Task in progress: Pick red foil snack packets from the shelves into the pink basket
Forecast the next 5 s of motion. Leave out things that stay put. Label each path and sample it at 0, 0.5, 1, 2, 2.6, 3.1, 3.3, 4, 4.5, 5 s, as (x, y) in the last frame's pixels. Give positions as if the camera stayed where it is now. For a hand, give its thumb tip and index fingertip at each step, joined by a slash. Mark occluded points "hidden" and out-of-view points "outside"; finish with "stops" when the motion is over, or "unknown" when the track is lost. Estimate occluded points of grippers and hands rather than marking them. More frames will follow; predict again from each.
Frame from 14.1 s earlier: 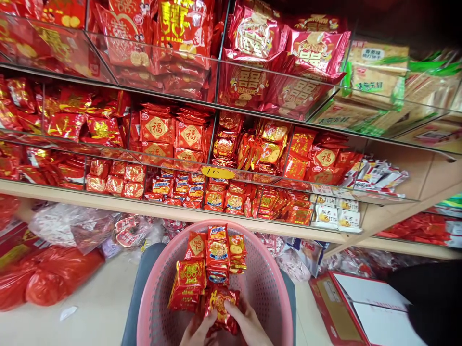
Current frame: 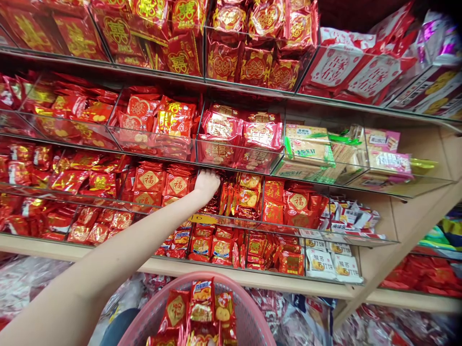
stack of red packets with large gold lettering: (165, 340) (165, 340) (165, 340) (165, 340) (165, 340) (165, 340) (165, 340) (165, 340) outside outside
left hand: (216, 180)/(214, 180) (217, 181)/(216, 185) (205, 212)/(198, 207) outside outside/(216, 343) outside outside/(227, 343) outside/(175, 310) outside/(146, 344) outside

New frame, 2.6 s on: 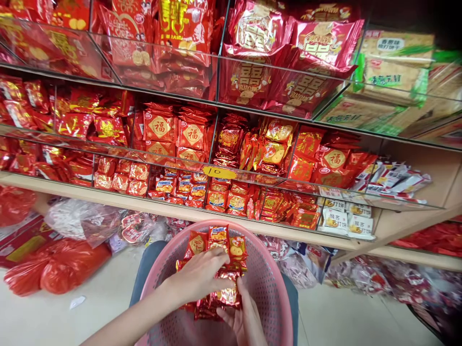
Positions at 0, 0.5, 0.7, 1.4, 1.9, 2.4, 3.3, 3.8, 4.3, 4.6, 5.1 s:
bunch of red and gold foil snack packets: (226, 290) (232, 289) (234, 289) (231, 287) (223, 284) (219, 282) (212, 282) stops
stack of red packets with large gold lettering: (188, 282) (188, 282) (188, 282) (188, 282) (185, 280) (188, 279) (188, 276) (185, 275) (182, 273) (180, 272) (183, 281)
left hand: (234, 289)/(232, 270) (227, 314)/(243, 273) (229, 313)/(242, 271) (191, 270)/(196, 246) (171, 282)/(174, 265) (194, 309)/(194, 275) (198, 294)/(201, 261) (203, 288)/(204, 257) (204, 290)/(204, 256) (201, 291)/(202, 259) (204, 307)/(208, 274)

